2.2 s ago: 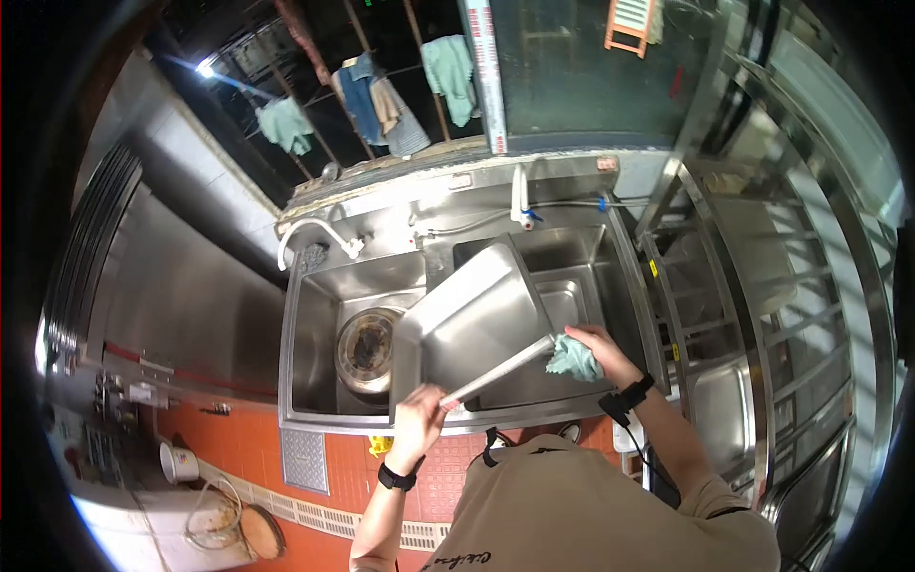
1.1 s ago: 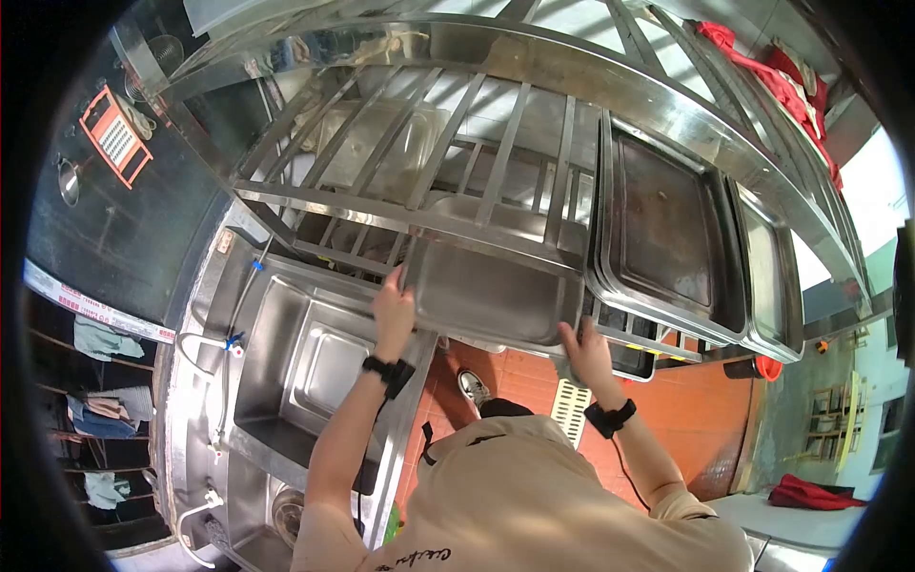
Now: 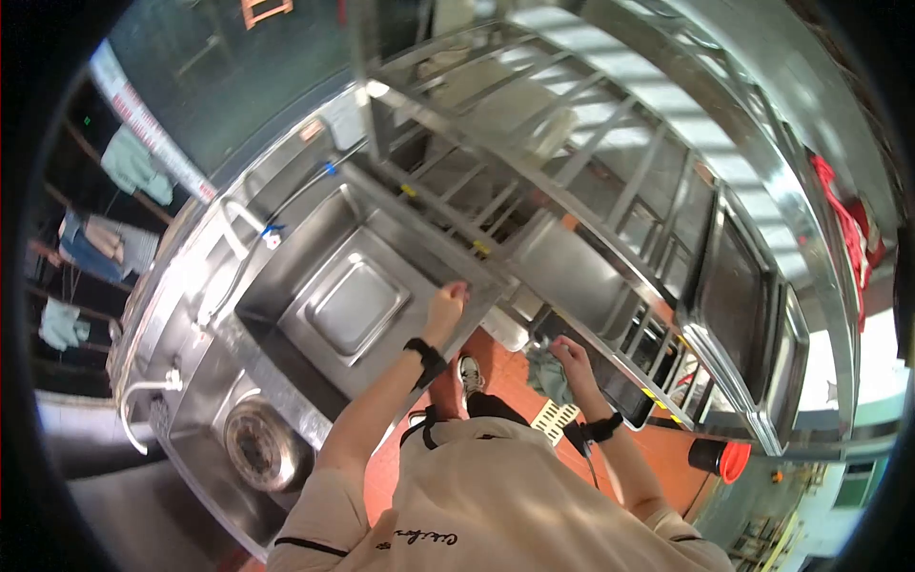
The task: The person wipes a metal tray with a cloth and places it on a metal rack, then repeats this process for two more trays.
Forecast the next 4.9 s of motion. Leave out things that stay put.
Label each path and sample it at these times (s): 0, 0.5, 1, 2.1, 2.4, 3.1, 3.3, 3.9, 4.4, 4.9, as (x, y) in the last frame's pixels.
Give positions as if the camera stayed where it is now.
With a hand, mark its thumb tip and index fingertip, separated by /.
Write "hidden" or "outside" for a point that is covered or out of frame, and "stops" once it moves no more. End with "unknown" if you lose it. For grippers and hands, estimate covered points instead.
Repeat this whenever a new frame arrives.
light green cloth: (548, 375) (346, 360) (403, 299) (403, 290) (403, 288) (402, 291) (406, 289) (403, 290) (413, 298) (413, 296)
left hand: (462, 287)/(466, 285) (328, 353)/(345, 344) (327, 352)/(325, 349) (339, 353)/(335, 360) (340, 354)/(336, 360) (339, 354)/(332, 359) (340, 355)/(333, 358) (343, 355)/(336, 360) (350, 356)/(346, 368) (348, 355)/(348, 366)
right hand: (550, 347)/(550, 354) (339, 363)/(339, 349) (387, 287)/(392, 283) (389, 281)/(396, 275) (389, 279)/(396, 274) (390, 279)/(396, 271) (391, 279)/(398, 273) (388, 278)/(398, 275) (396, 286)/(410, 280) (397, 285)/(410, 279)

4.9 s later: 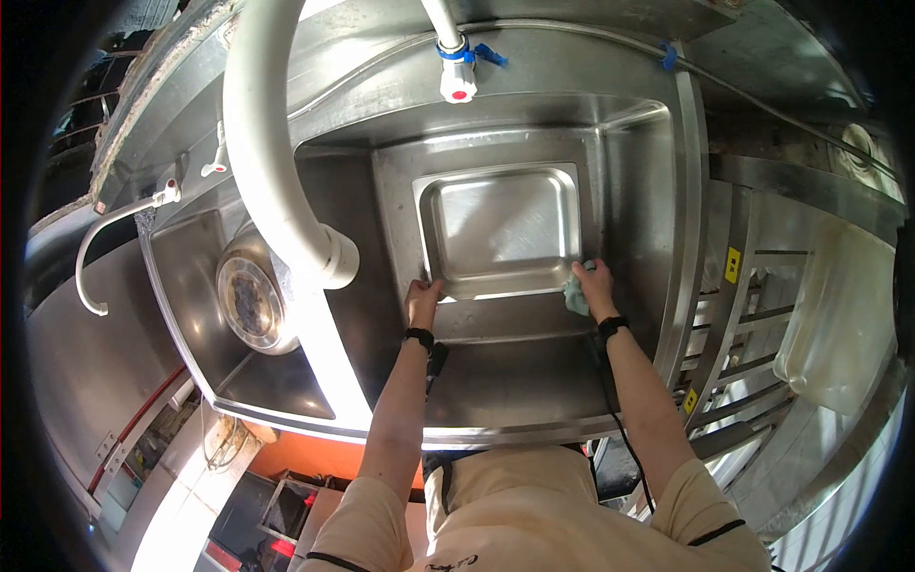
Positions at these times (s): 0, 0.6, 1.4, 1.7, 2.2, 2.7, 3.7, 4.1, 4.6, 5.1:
rectangular steel tray: (499, 232) (502, 234) (483, 282) (398, 449) (384, 515) (395, 548) (301, 527) (283, 555) (280, 567) (302, 559)
light green cloth: (576, 293) (577, 298) (575, 347) (417, 504) (237, 545) outside (507, 471) outside outside (402, 517)
left hand: (441, 281)/(430, 288) (438, 282)/(424, 278) (403, 347)/(392, 312) (348, 484)/(316, 433) (345, 522)/(319, 501) (349, 548)/(315, 531) (313, 555)/(270, 522) outside/(279, 536) outside/(302, 545) outside/(281, 531)
right hand: (574, 264)/(590, 261) (576, 268)/(589, 262) (580, 314)/(595, 297) (409, 503)/(407, 497) (227, 540)/(222, 543) outside (493, 481)/(534, 431) outside outside (404, 517)/(387, 513)

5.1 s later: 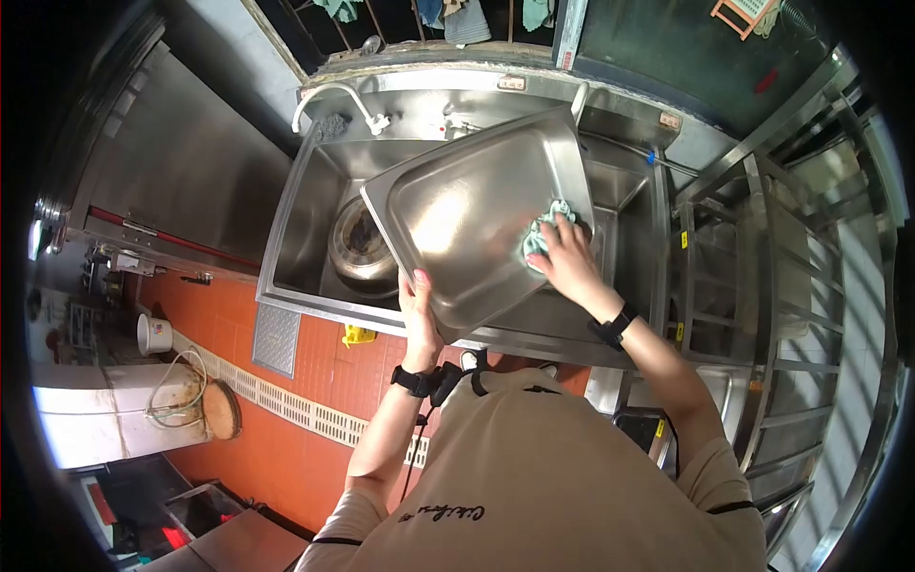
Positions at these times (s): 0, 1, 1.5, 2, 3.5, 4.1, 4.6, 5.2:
rectangular steel tray: (479, 222) (490, 248) (528, 255) (532, 261) (492, 237) (506, 236) (496, 212) (506, 218)
light green cloth: (543, 237) (552, 275) (456, 217) (480, 215) (501, 186) (546, 178) (535, 230) (556, 179)
left hand: (419, 271)/(417, 255) (421, 274)/(423, 257) (443, 273)/(453, 262) (471, 284)/(464, 258) (457, 281)/(425, 245) (476, 288)/(425, 237) (470, 274)/(421, 228) (470, 266)/(428, 222)
right hand: (534, 257)/(541, 225) (562, 282)/(551, 259) (455, 222)/(469, 209) (499, 217)/(496, 200) (500, 204)/(507, 172) (536, 191)/(554, 183) (525, 249)/(526, 230) (563, 202)/(559, 176)

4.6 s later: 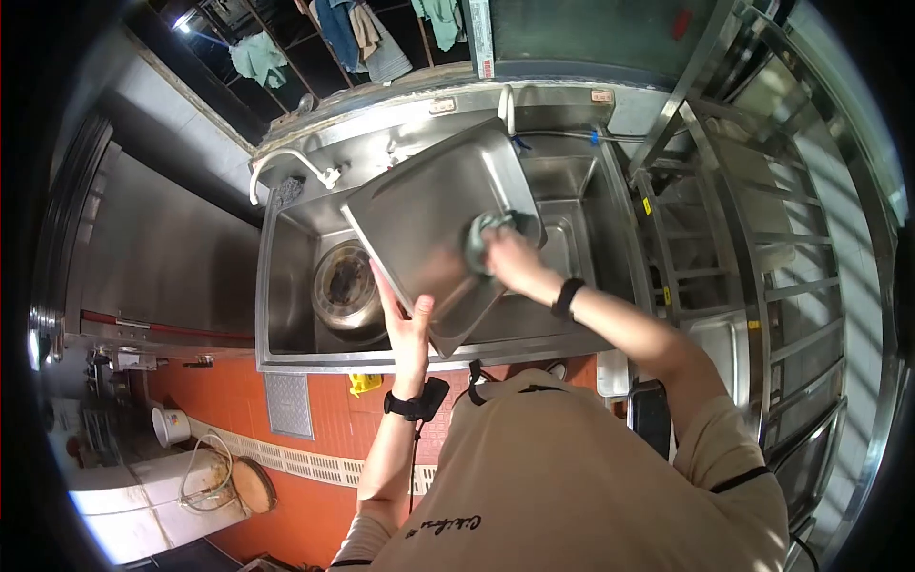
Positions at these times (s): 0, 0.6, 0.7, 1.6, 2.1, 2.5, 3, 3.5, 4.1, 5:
rectangular steel tray: (440, 233) (452, 236) (451, 237) (455, 254) (406, 228) (436, 184) (489, 249) (496, 240) (468, 259) (387, 212)
light green cloth: (489, 239) (495, 186) (496, 193) (500, 188) (515, 222) (446, 303) (541, 152) (477, 215) (489, 182) (536, 266)
left hand: (429, 297)/(379, 266) (428, 289)/(384, 259) (426, 288)/(382, 260) (417, 306)/(376, 252) (377, 297)/(358, 275) (424, 278)/(453, 266) (461, 312)/(490, 309) (422, 287)/(418, 314) (408, 296)/(422, 305) (324, 288)/(341, 265)
right hand: (484, 260)/(481, 242) (508, 206)/(497, 183) (507, 211)/(501, 188) (526, 196)/(507, 182) (538, 233)/(529, 218) (464, 313)/(456, 300) (513, 163)/(489, 112) (498, 191)/(480, 138) (499, 216)/(501, 174) (545, 259)/(547, 228)

